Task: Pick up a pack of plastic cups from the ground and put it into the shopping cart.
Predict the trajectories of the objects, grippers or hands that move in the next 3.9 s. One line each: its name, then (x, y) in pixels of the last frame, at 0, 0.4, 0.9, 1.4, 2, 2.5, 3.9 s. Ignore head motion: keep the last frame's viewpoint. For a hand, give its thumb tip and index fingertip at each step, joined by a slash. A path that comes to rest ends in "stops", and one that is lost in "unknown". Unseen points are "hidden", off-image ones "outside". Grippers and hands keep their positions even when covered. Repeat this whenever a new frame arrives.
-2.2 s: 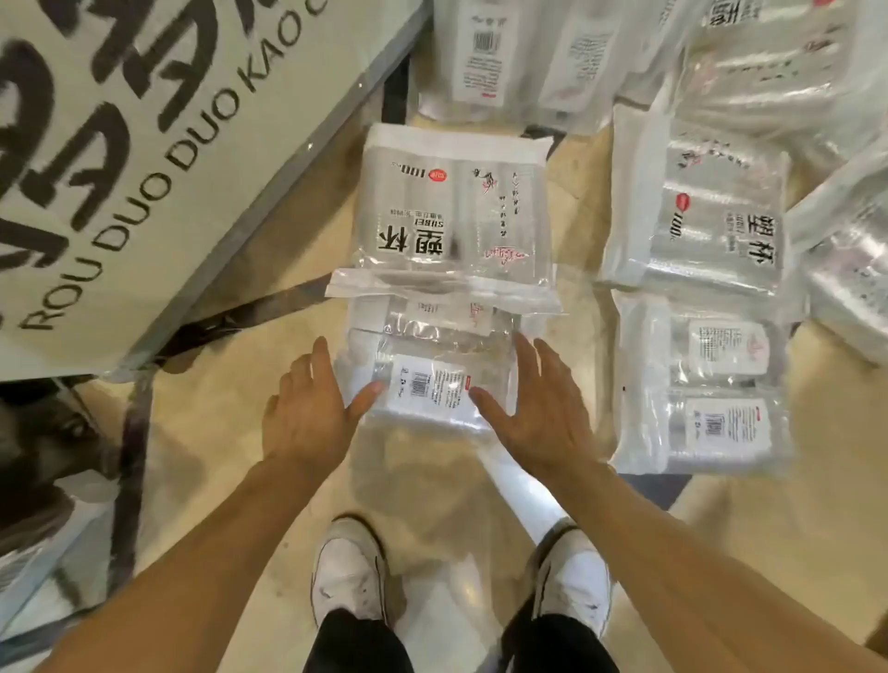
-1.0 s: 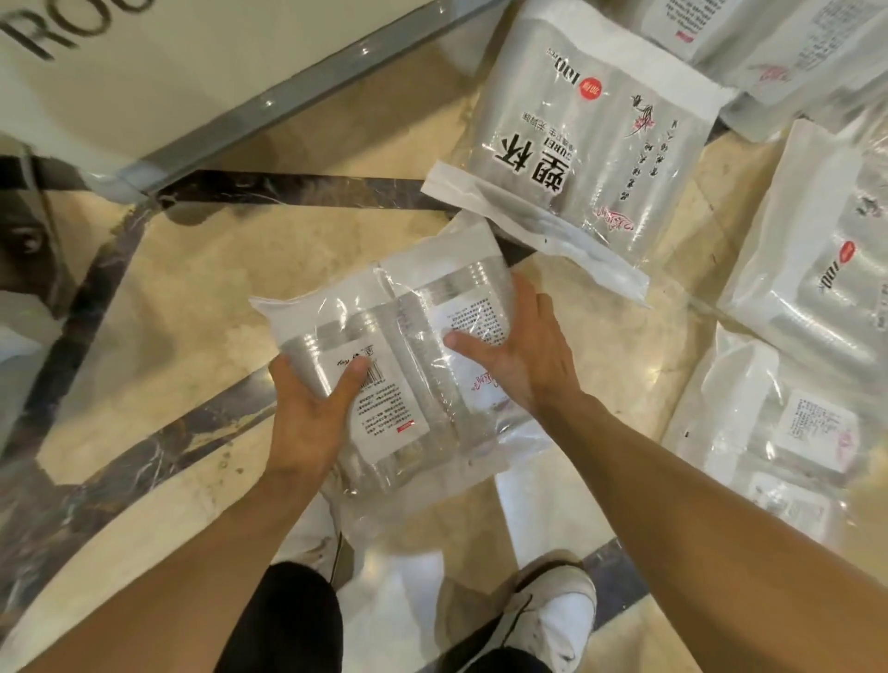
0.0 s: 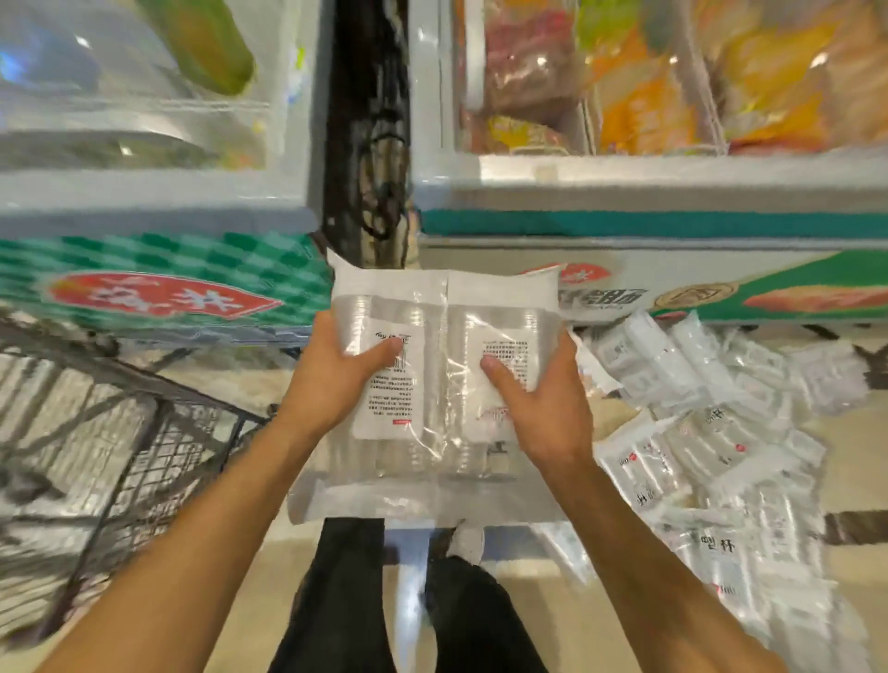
clear pack of plastic cups: (438, 395) (4, 438) outside outside (110, 461) (112, 462) (83, 465)
left hand: (399, 340)/(371, 318) outside outside outside (80, 472)/(52, 503) (87, 477)/(47, 520) outside
right hand: (486, 353)/(550, 317) outside/(101, 258) outside outside/(5, 354) (95, 445)/(113, 383) (96, 446)/(119, 380) outside

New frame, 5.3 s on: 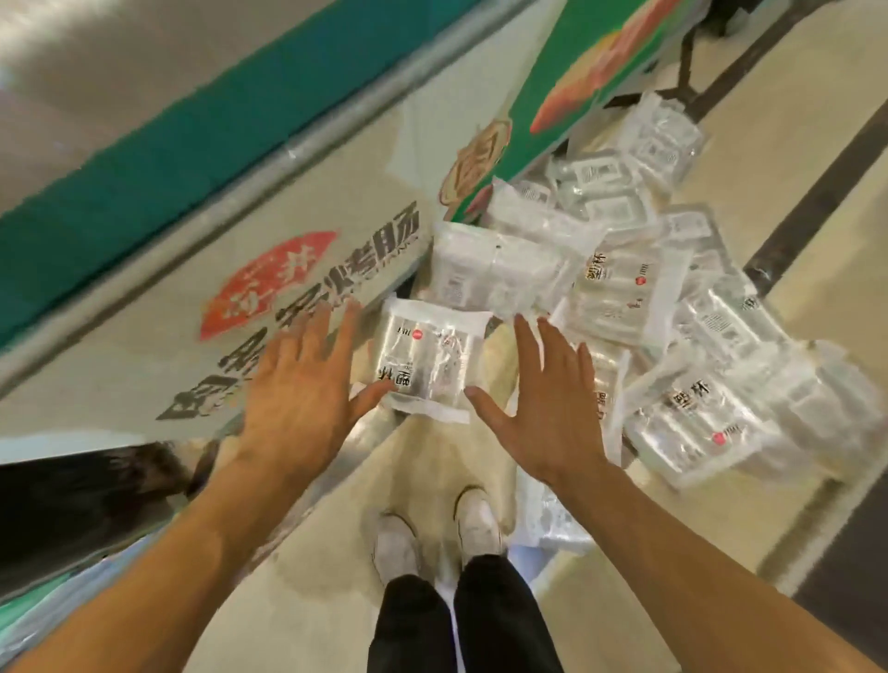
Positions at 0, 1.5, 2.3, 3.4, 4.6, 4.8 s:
clear pack of plastic cups: (427, 358) (461, 371) hidden hidden outside outside
left hand: (392, 375)/(348, 305) (435, 369)/(391, 331) unknown
right hand: (471, 382)/(522, 319) (482, 368)/(555, 335) unknown

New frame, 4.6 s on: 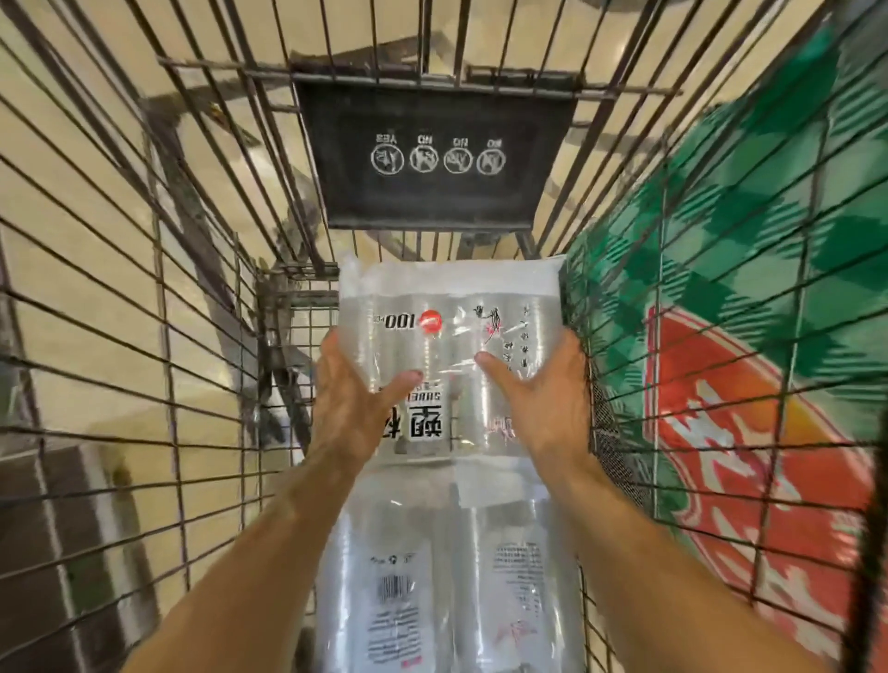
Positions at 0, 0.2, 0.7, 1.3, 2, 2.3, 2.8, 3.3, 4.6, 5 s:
clear pack of plastic cups: (451, 361) (451, 361) (463, 384) (463, 384) hidden hidden hidden hidden hidden hidden
left hand: (419, 376)/(349, 329) (426, 374)/(351, 332) (575, 377)/(336, 106) unknown
right hand: (476, 353)/(561, 328) (477, 354)/(564, 326) (533, 373)/(660, 240) unknown

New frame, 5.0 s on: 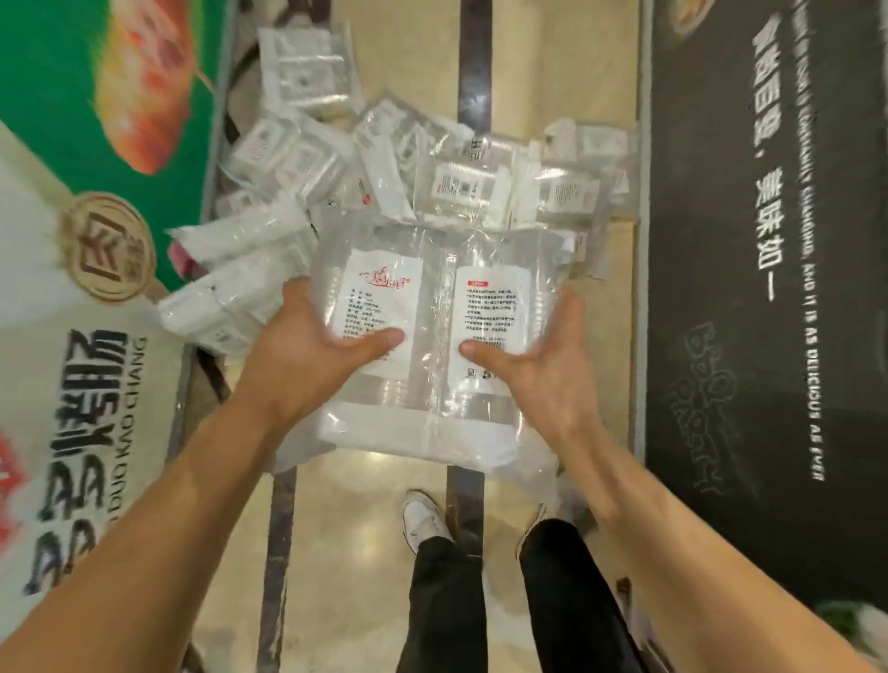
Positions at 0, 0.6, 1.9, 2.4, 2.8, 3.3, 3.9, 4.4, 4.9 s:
clear pack of plastic cups: (433, 340) hidden hidden hidden outside outside outside outside hidden

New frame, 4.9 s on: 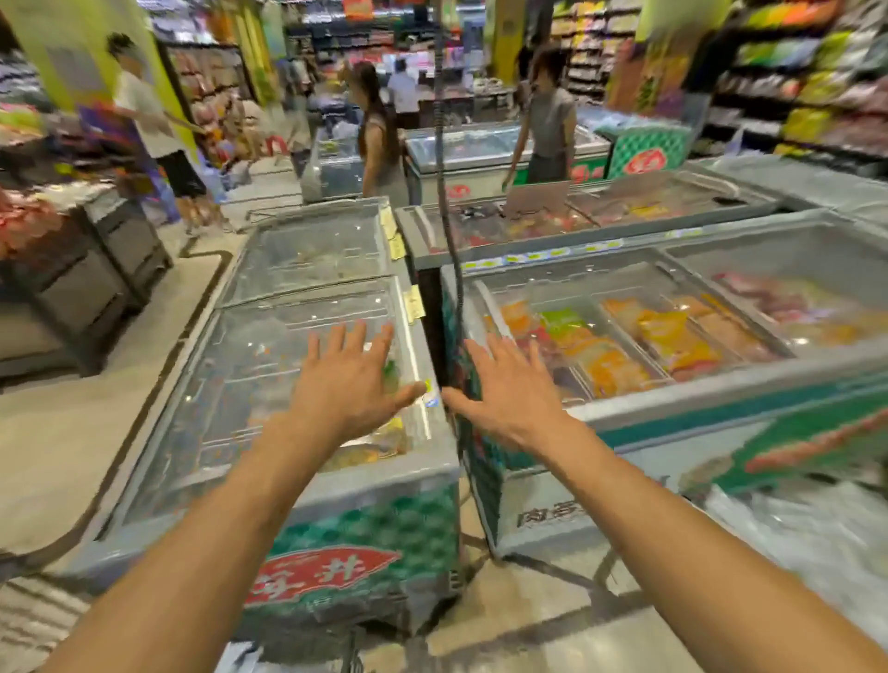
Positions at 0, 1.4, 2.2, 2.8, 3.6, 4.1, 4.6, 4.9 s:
clear pack of plastic cups: hidden (805, 482) (700, 538) (747, 523) (823, 460) (613, 531) outside outside
left hand: (428, 381)/(391, 313) (797, 491)/(769, 444) (678, 549)/(661, 522) (728, 521)/(703, 492) (794, 449)/(741, 425) (561, 538)/(497, 549) outside outside
right hand: (439, 387)/(468, 336) (832, 517)/(875, 509) (705, 569)/(741, 571) (760, 540)/(797, 542) (844, 452)/(848, 426) (602, 490)/(593, 442) outside/(312, 582) outside/(233, 611)

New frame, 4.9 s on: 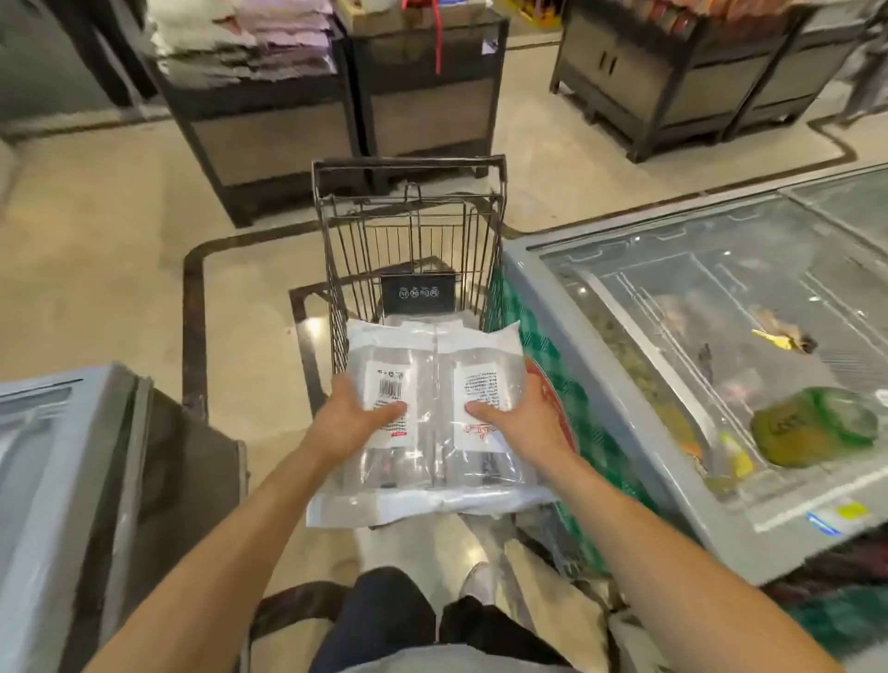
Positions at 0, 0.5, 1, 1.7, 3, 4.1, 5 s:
clear pack of plastic cups: (433, 420) (428, 388) (430, 412) (431, 427) (536, 425) hidden hidden
left hand: (404, 405)/(361, 382) (405, 388)/(375, 378) (417, 405)/(387, 394) (413, 423)/(377, 407) outside unknown
right hand: (462, 404)/(512, 372) (447, 380)/(491, 361) (447, 405)/(485, 391) (450, 425)/(487, 414) outside unknown

